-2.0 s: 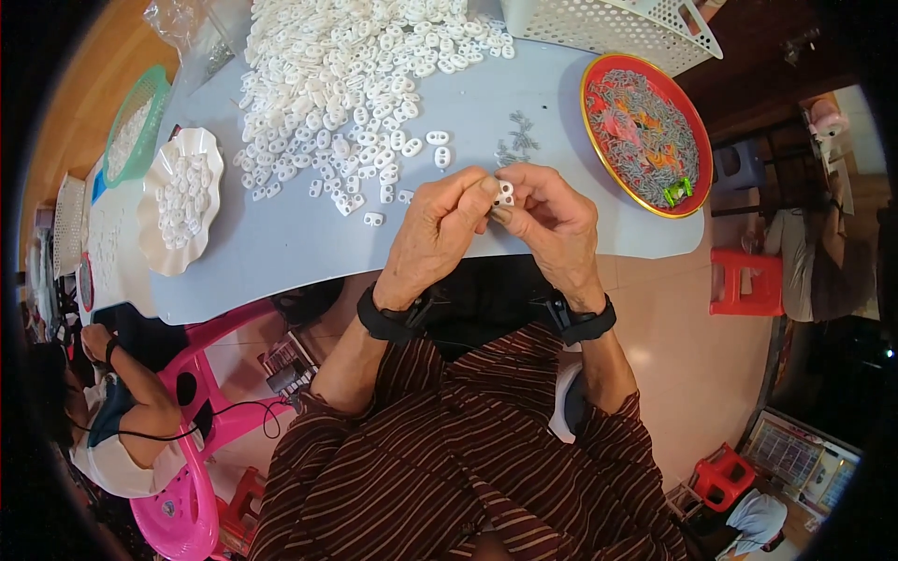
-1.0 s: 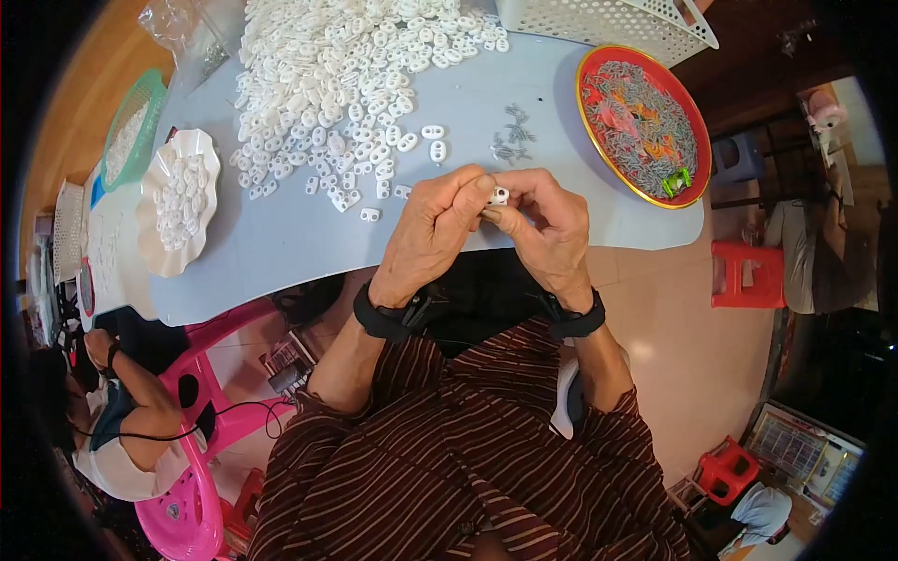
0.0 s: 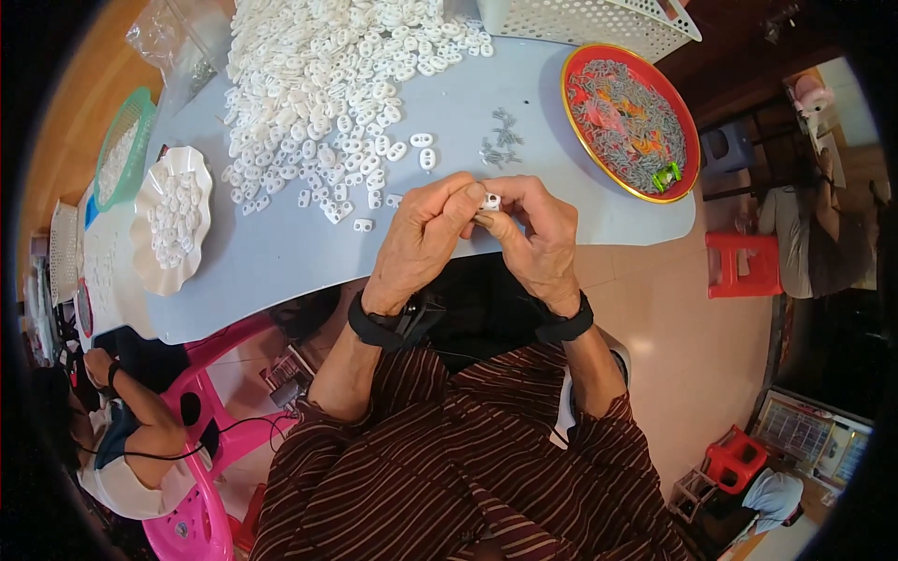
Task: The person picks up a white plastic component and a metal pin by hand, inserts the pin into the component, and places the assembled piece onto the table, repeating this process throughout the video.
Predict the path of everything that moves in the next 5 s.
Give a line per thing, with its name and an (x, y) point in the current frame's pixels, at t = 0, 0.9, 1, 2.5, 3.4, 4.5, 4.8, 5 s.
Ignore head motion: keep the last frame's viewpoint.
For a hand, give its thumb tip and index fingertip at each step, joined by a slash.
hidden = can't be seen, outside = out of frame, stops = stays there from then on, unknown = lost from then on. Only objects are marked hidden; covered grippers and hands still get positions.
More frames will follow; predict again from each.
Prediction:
white oval plastic component: (421, 140) (421, 140) (421, 140) (421, 140) (424, 151) (407, 152) stops
left hand: (476, 185)/(476, 213) (476, 187)/(481, 217) (477, 188)/(481, 219) (489, 218)/(475, 228) (492, 220)/(472, 232) (448, 243)/(449, 253) (464, 261)/(456, 263) (462, 264)/(455, 265)
right hand: (478, 210)/(486, 194) (482, 216)/(489, 192) (482, 214)/(490, 192) (422, 119)/(413, 108) (443, 151)/(432, 138) (434, 190)/(425, 184) (434, 211)/(426, 198) (431, 214)/(424, 201)

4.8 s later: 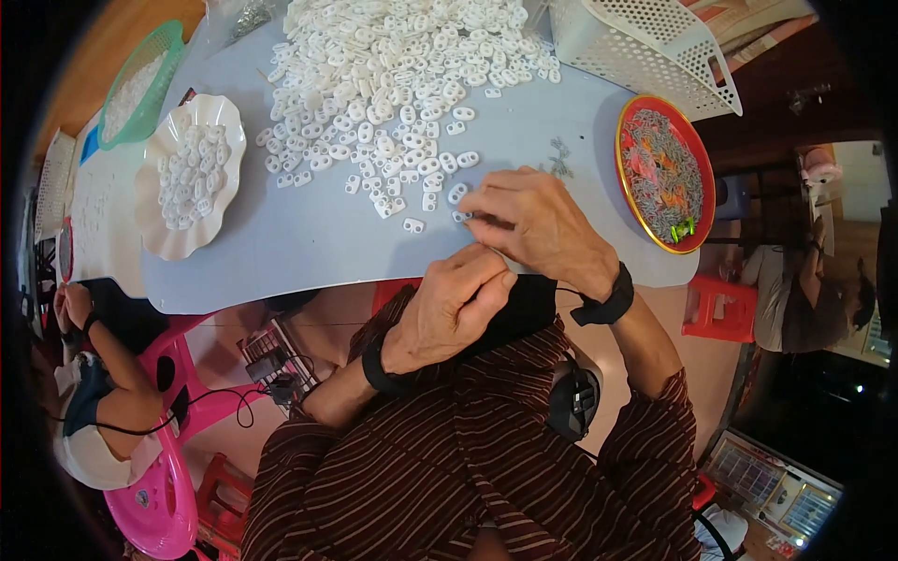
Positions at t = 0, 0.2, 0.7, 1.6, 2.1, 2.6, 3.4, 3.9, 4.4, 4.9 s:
white oval plastic component: (460, 216) (456, 211) (481, 219) (525, 231) (525, 234) (525, 235) (523, 235) (523, 233) (542, 230) (545, 223)
small metal pin: hidden hidden hidden hidden hidden hidden hidden (557, 164) (550, 210) (547, 216)
left hand: (508, 278)/(497, 278) (505, 280)/(496, 279) (475, 223)/(481, 223) (516, 236)/(516, 236) (517, 242)/(515, 238) (515, 243)/(515, 238) (512, 242)/(513, 238) (513, 234)/(512, 235) (531, 233)/(533, 235) (537, 225)/(535, 228)
right hand: (480, 222)/(475, 208) (476, 224)/(472, 210) (501, 222)/(496, 217) (576, 151)/(577, 151) (568, 137)/(569, 138) (562, 129)/(564, 128) (582, 160)/(584, 158) (567, 171)/(565, 165) (552, 218)/(555, 201) (554, 219)/(557, 199)

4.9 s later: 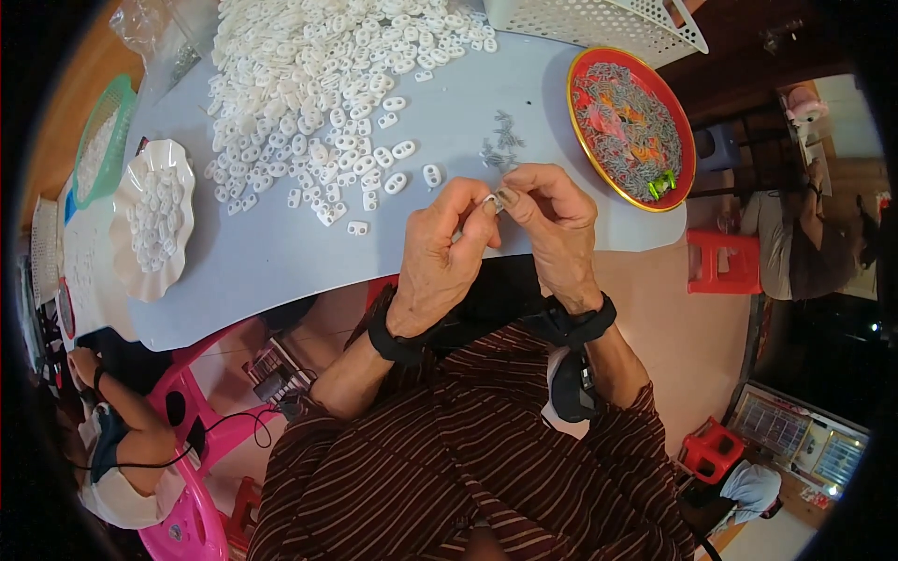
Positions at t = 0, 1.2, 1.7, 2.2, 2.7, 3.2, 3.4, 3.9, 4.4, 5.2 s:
white oval plastic component: (492, 202) (499, 210) (501, 206) (512, 207) (508, 208) (506, 208) (510, 207) (508, 201) (518, 198) (486, 207)
white oval plastic component: (432, 174) (432, 174) (432, 174) (444, 168) (458, 168) (455, 179) (471, 176) (487, 189) stops
left hand: (490, 205)/(490, 208) (494, 216)/(495, 216) (491, 216)/(491, 213) (432, 188)/(428, 165) (446, 186)/(446, 168) (443, 188)/(440, 174) (455, 191)/(454, 175) (484, 198)/(491, 209) (471, 190)/(478, 211) (476, 186)/(477, 202)
right hand: (507, 195)/(508, 173) (510, 201)/(507, 205) (507, 208)/(505, 203) (515, 203)/(516, 203) (510, 209)/(514, 206) (507, 210)/(512, 207) (511, 209)/(515, 204) (514, 203)/(509, 197) (529, 201)/(519, 188) (496, 208)/(509, 180)

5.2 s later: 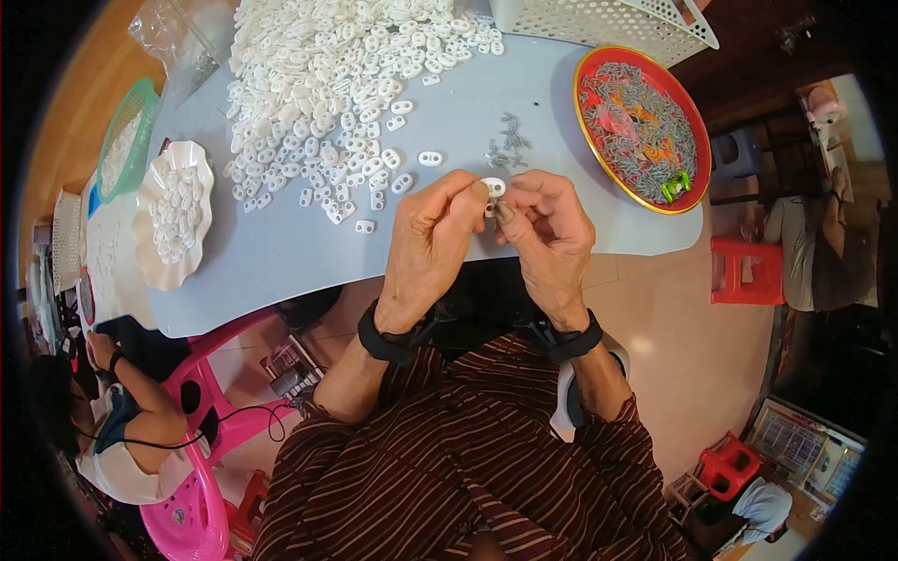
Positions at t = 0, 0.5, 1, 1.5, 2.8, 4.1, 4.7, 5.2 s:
white oval plastic component: (491, 208) (496, 206) (499, 205) (496, 209) hidden (499, 210) (503, 217) (507, 218)
white oval plastic component: (492, 187) (498, 184) (505, 183) (494, 187) (499, 184) (501, 200) (505, 210) (507, 212)
left hand: (479, 187)/(483, 203) (483, 185)/(490, 201) (488, 181)/(503, 183) (484, 193)/(492, 197) (481, 182)/(495, 206) (480, 194)/(482, 214) (487, 201)/(485, 222) (488, 203)/(482, 226)

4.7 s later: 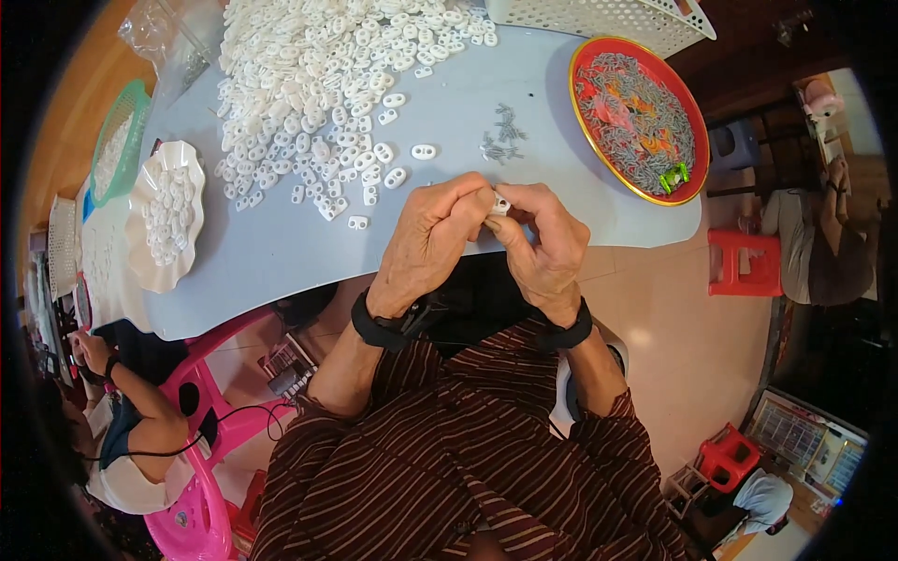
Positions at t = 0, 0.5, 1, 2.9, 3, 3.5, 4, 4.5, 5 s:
white oval plastic component: (370, 174) (370, 174) (370, 174) (366, 172) (368, 170) (436, 178) (464, 186) (475, 198) (471, 204)
left hand: (481, 194)/(479, 215) (483, 196)/(477, 220) (484, 189)/(485, 212) (501, 256)/(504, 248) (500, 252)/(506, 243) (423, 186)/(435, 182) (453, 189)/(465, 191) (469, 203)/(473, 208) (470, 213)/(467, 214)
right hand: (482, 217)/(499, 188) (487, 212)/(502, 193) (504, 205)/(500, 188) (399, 170)/(388, 162) (400, 169)/(391, 160) (460, 177)/(459, 172) (481, 187)/(482, 187) (514, 171)/(517, 170) (508, 121)/(516, 120)

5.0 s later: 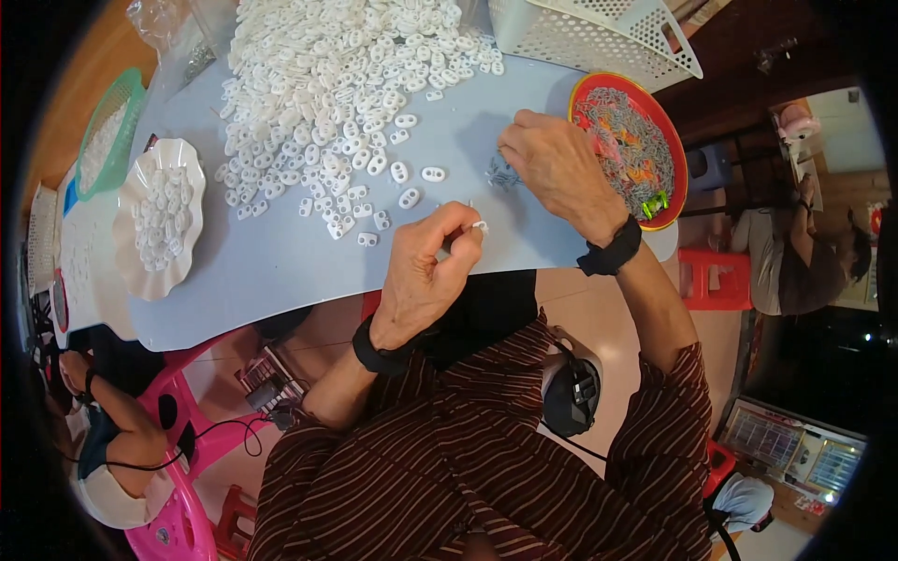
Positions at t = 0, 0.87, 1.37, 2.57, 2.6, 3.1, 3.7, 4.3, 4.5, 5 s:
white oval plastic component: (480, 226) (496, 206) (495, 201) (507, 216) (507, 217) (502, 214) (505, 212) (511, 213) (514, 211) (528, 208)
white oval plastic component: (408, 198) (408, 198) (408, 198) (408, 198) (408, 198) (408, 198) (408, 198) (409, 189) (426, 191) (504, 214)
small metal pin: hidden (507, 174) (501, 188) (510, 214) (511, 215) (505, 213) hidden hidden hidden hidden
left hand: (476, 234)/(472, 235) (488, 210)/(488, 213) (488, 204)/(490, 210) (501, 221)/(497, 227) (501, 221)/(498, 227) (496, 219)/(500, 224) (502, 222)/(507, 219) (404, 206)/(404, 176) (421, 209)/(419, 184) (498, 222)/(499, 205)
right hand: (511, 148)/(517, 147) (516, 175)/(509, 174) (509, 189)/(509, 171) (511, 207)/(513, 208) (512, 207)/(513, 210) (515, 207)/(509, 207) (512, 213)/(512, 208) (510, 215)/(508, 207) (509, 215)/(509, 205) (528, 208)/(521, 199)

